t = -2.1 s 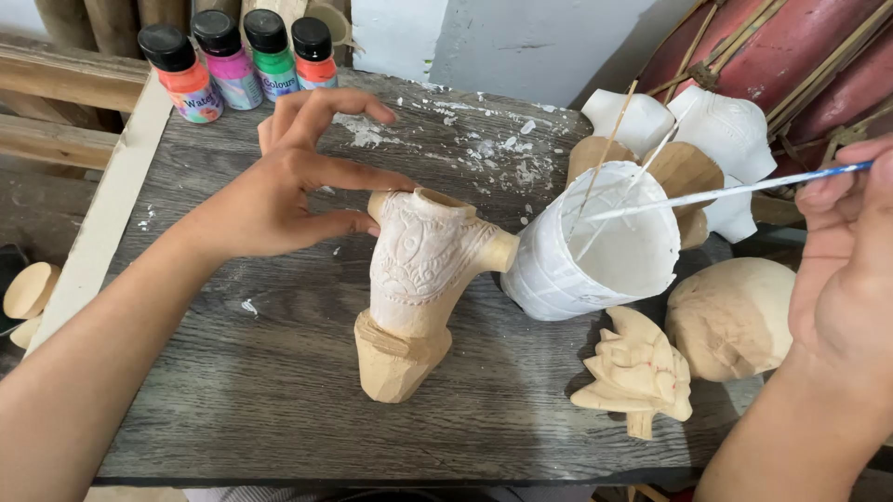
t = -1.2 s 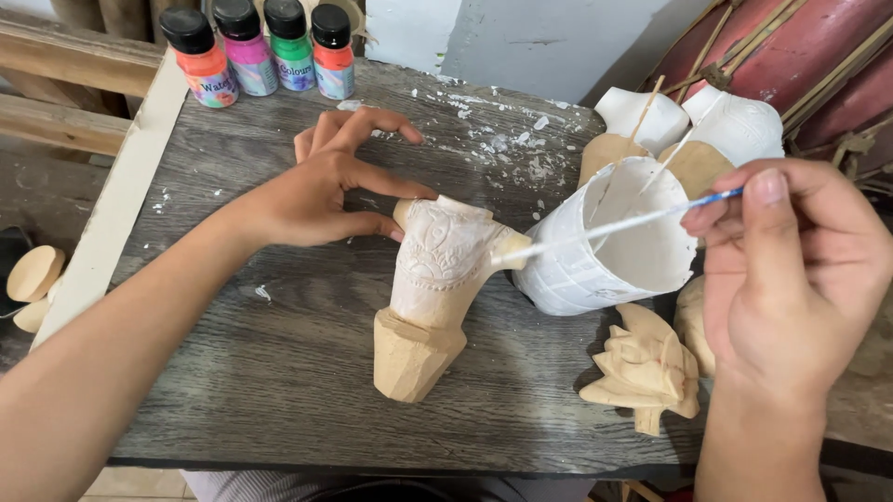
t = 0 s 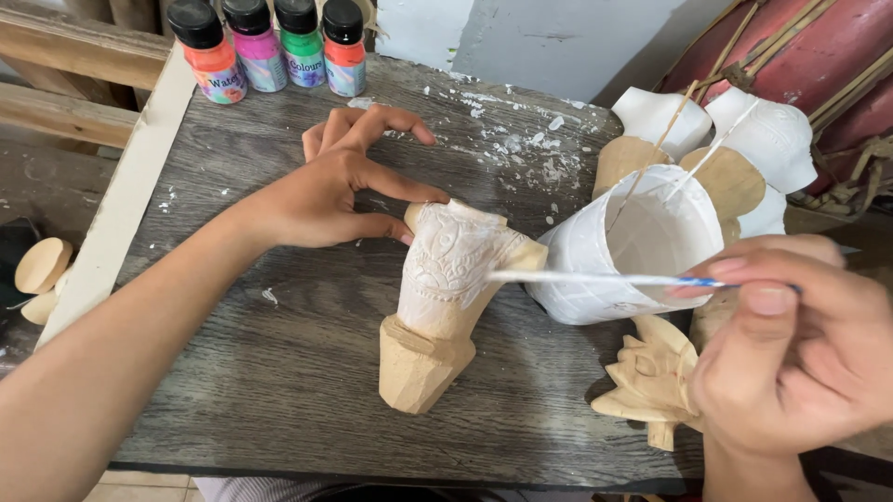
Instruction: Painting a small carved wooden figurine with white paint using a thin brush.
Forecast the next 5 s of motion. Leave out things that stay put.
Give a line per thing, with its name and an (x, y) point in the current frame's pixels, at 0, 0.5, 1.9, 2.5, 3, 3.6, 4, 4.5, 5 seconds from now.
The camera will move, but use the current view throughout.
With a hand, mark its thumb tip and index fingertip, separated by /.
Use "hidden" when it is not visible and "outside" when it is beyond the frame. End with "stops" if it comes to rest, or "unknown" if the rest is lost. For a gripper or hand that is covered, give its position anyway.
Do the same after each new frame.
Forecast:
thin blue-handled paintbrush: (635, 280) (630, 291) (606, 309) (597, 331) (576, 363) (620, 302) (648, 284) (670, 297) (637, 318)
left hand: (413, 236)/(442, 214) (415, 237)/(443, 214) (419, 240)/(443, 213) (417, 241)/(442, 215) (417, 236)/(441, 212) (419, 238)/(443, 211) (418, 238)/(443, 213) (425, 227)/(450, 211) (427, 209)/(454, 188)
right hand: (772, 278)/(738, 273) (776, 287)/(737, 279) (769, 336)/(732, 324) (767, 373)/(727, 357) (716, 375)/(689, 383) (767, 302)/(728, 296) (812, 288)/(760, 273) (864, 315)/(797, 308) (791, 364)/(790, 367)

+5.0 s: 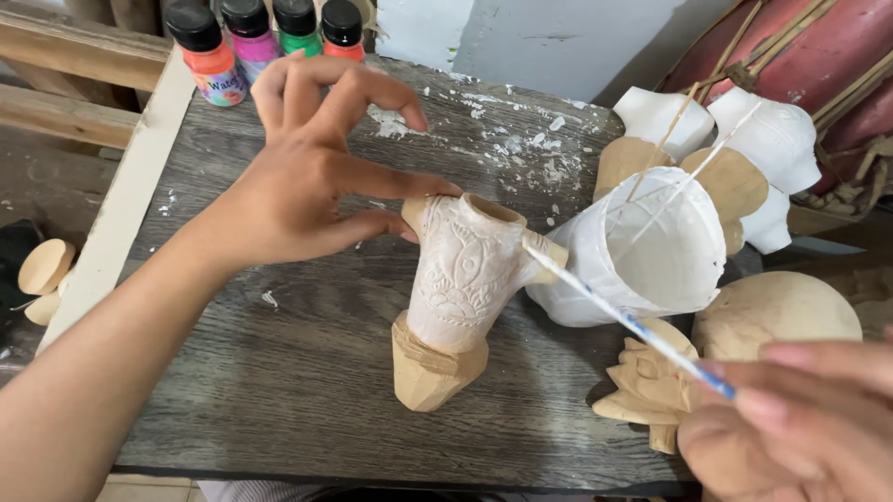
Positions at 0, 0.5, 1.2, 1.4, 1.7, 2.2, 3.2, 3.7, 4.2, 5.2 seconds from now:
carved wooden torso figurine: (455, 293) (456, 296) (455, 298) (456, 300) (458, 297) (465, 298) (477, 301) (477, 296) (470, 298) (460, 288)
thin blue-handled paintbrush: (639, 326) (630, 361) (682, 315) (692, 319) (643, 326) (681, 280) (692, 336) (700, 311) (636, 351) (628, 344)
left hand: (426, 217)/(454, 196) (428, 221)/(453, 199) (414, 228)/(445, 189) (424, 230)/(452, 196) (423, 223)/(448, 197) (427, 211)/(454, 199) (432, 200)/(445, 202) (427, 199)/(447, 198) (427, 186)/(447, 199) (424, 215)/(444, 192)
right hand: (797, 376)/(796, 379) (825, 413)/(762, 397) outside/(826, 353) outside/(844, 359) (829, 352)/(792, 332) outside/(847, 314) outside/(837, 376) outside/(865, 352) (850, 382)/(766, 360) (838, 374)/(736, 351)

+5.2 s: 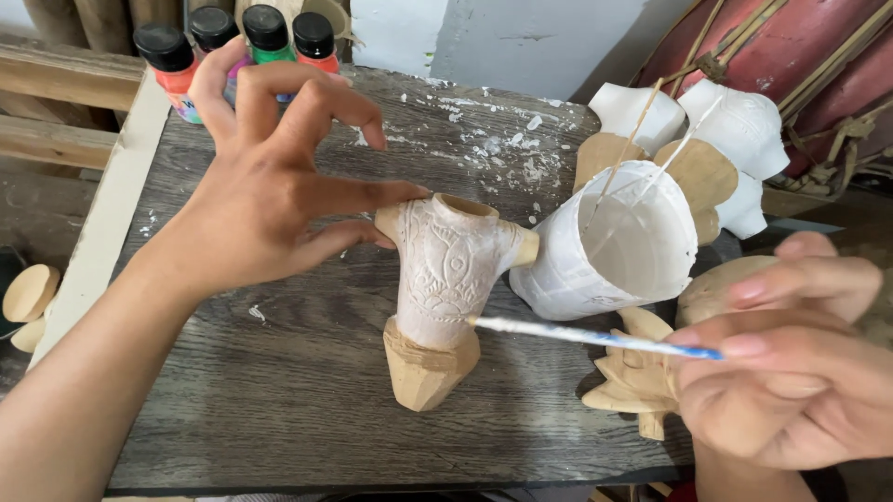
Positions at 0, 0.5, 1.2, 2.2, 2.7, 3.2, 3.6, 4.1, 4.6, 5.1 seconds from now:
carved wooden torso figurine: (442, 294) (440, 295) (428, 290) (443, 223) (442, 213) (442, 214) (443, 219) (450, 226) (458, 244) (465, 261)
thin blue-handled paintbrush: (608, 339) (616, 330) (665, 226) (632, 222) (630, 230) (630, 236) (726, 209) (765, 185) (758, 181) (666, 253)
left hand: (403, 224)/(422, 200) (398, 226)/(416, 203) (380, 220)/(405, 191) (374, 159)/(390, 127) (373, 154)/(384, 113) (383, 166)/(386, 115) (386, 175)/(385, 123) (365, 140)/(403, 132) (391, 189)/(407, 150) (406, 212)/(412, 169)
right hand: (804, 356)/(711, 340) (808, 362)/(711, 332) (741, 186)/(714, 200) (660, 194)/(661, 182) (661, 198)/(660, 193) (660, 206)/(664, 197) outside/(838, 188) outside outside/(873, 155) (858, 285)/(806, 278)

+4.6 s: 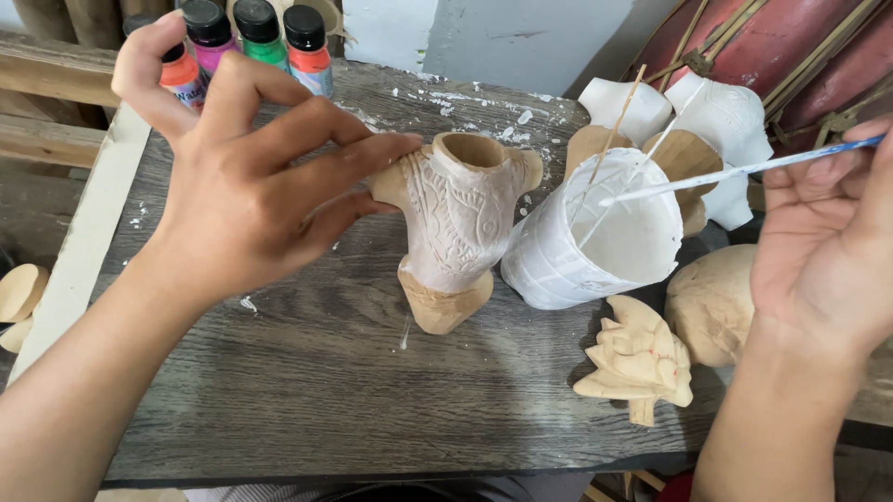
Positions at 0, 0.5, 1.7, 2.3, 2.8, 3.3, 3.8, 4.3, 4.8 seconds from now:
carved wooden torso figurine: (455, 229) (462, 244) (459, 241) (460, 240) (456, 243) (459, 243) (462, 248) (458, 247) (454, 245)
thin blue-handled paintbrush: (746, 169) (658, 238) (655, 340) (596, 357) (613, 362) (641, 354) (683, 292) (691, 269) (686, 257)
left hand: (389, 174)/(404, 136) (403, 197)/(409, 153) (400, 166)/(407, 158) (392, 166)/(413, 156) (406, 183)/(411, 160) (416, 189)/(429, 157) (399, 178)/(426, 165) (408, 200)/(414, 161) (407, 198)/(430, 161)
right hand: (889, 136)/(855, 142) (841, 262)/(793, 259) (841, 398)/(770, 396) (721, 441)/(664, 403) (800, 346)/(658, 416) (848, 432)/(786, 419) (886, 343)/(829, 331) (889, 322)/(808, 318) (886, 324)/(795, 330)

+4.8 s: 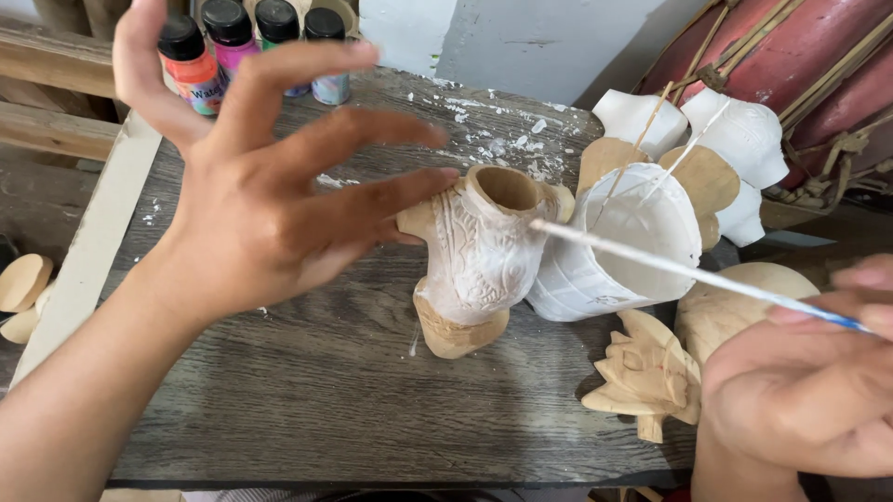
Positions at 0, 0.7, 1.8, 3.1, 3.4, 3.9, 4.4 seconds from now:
thin blue-handled paintbrush: (705, 276) (643, 291) (615, 284) (647, 136) (648, 123) (630, 102) (546, 212)
left hand: (432, 209)/(455, 172) (423, 198)/(453, 170) (431, 189)/(446, 157) (419, 190)/(432, 161) (417, 187)/(433, 163) (422, 191)/(438, 162) (419, 181)/(435, 156)
right hand: outside/(815, 354) (879, 377)/(809, 344) (815, 357)/(766, 333) (871, 25)/(770, 51) (890, 21)/(783, 44) (851, 13)/(762, 31) (755, 234)/(660, 210)

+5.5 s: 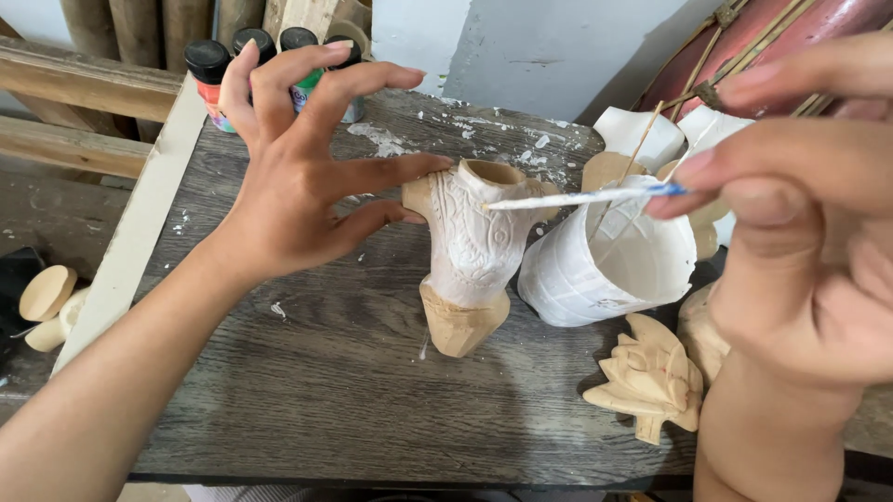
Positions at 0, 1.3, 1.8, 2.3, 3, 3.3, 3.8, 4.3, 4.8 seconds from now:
thin blue-handled paintbrush: (593, 197) (642, 142) (655, 140) (645, 153) (638, 139) (659, 138) (653, 141) (627, 157) (658, 175)
left hand: (424, 194)/(444, 168) (416, 199)/(442, 169) (420, 186)/(444, 166) (407, 184)/(446, 167) (411, 197)/(440, 166) (412, 197)/(441, 167) (410, 198)/(439, 165) (412, 195)/(441, 167) (421, 201)/(441, 168)
right hand: (791, 162)/(690, 169) (861, 94)/(768, 86) (874, 81)/(774, 93) (862, 84)/(759, 101) (849, 85)/(751, 86) (882, 77)/(789, 78) (870, 92)/(771, 91) (870, 106)/(761, 105) outside/(788, 100)

